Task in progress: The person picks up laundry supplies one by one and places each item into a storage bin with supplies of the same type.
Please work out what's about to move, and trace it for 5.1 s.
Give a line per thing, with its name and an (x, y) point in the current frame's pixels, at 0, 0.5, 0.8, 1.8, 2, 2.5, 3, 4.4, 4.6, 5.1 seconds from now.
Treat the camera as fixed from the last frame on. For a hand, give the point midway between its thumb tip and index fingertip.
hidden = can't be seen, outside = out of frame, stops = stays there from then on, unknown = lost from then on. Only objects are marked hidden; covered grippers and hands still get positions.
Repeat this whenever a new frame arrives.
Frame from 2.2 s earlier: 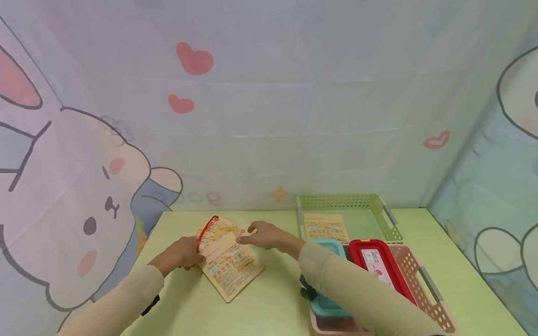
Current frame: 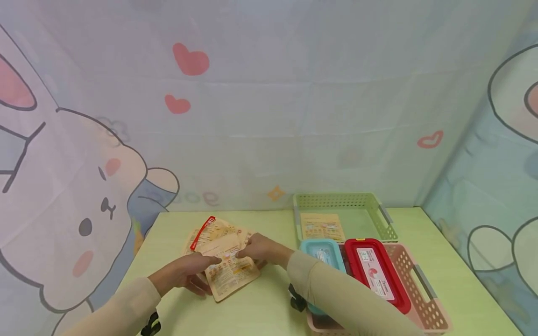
yellow laundry sachet with printed instructions: (229, 266) (229, 264) (229, 259) (226, 245) (227, 244) (227, 239) (228, 237) (244, 222) (246, 220) (253, 213)
left hand: (214, 256) (213, 250) (214, 246) (213, 234) (214, 237) (215, 235) (215, 233) (227, 219) (229, 218) (234, 211)
right hand: (244, 249) (244, 249) (244, 246) (241, 232) (242, 229) (244, 223) (245, 222) (259, 206) (261, 204) (268, 198)

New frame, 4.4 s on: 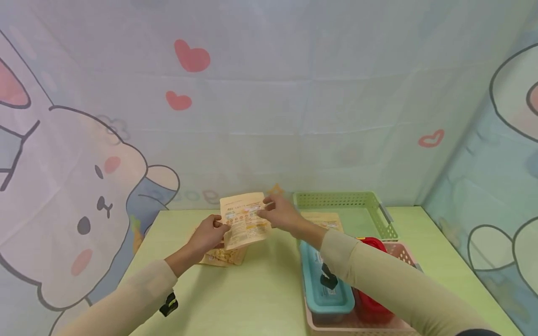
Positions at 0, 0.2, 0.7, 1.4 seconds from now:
yellow laundry sachet with printed instructions: (244, 220) (246, 218) (253, 211) (269, 205)
left hand: (227, 218) (229, 217) (234, 209) (247, 203)
right hand: (259, 205) (261, 203) (268, 197) (283, 191)

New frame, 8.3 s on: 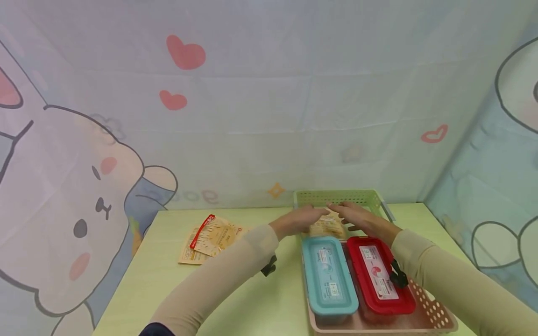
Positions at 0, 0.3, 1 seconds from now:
left hand: (319, 207) (310, 201) (296, 199)

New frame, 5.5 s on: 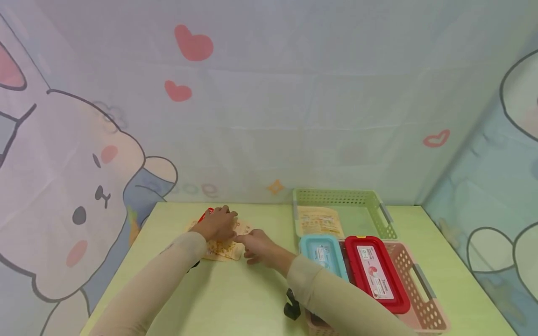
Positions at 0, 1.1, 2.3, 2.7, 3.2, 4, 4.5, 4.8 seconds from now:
yellow laundry sachet with red edge: (224, 241) (224, 235) (235, 216) (239, 208) (242, 203) (253, 198) stops
left hand: (237, 221) (233, 211) (235, 197) (236, 191) (235, 186) (236, 179) (235, 182) (237, 184)
right hand: (238, 236) (241, 242) (250, 221) (254, 215) (253, 210) (266, 198) (270, 194) (270, 189)

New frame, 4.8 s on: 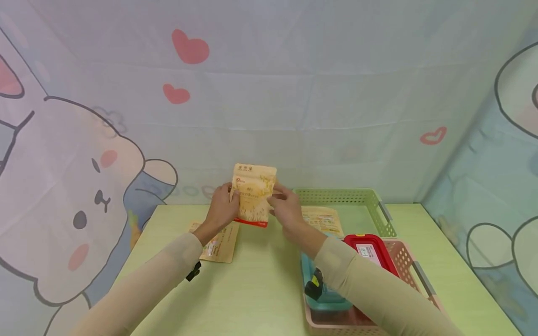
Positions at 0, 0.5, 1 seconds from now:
right hand: (269, 190) (272, 187) (279, 185)

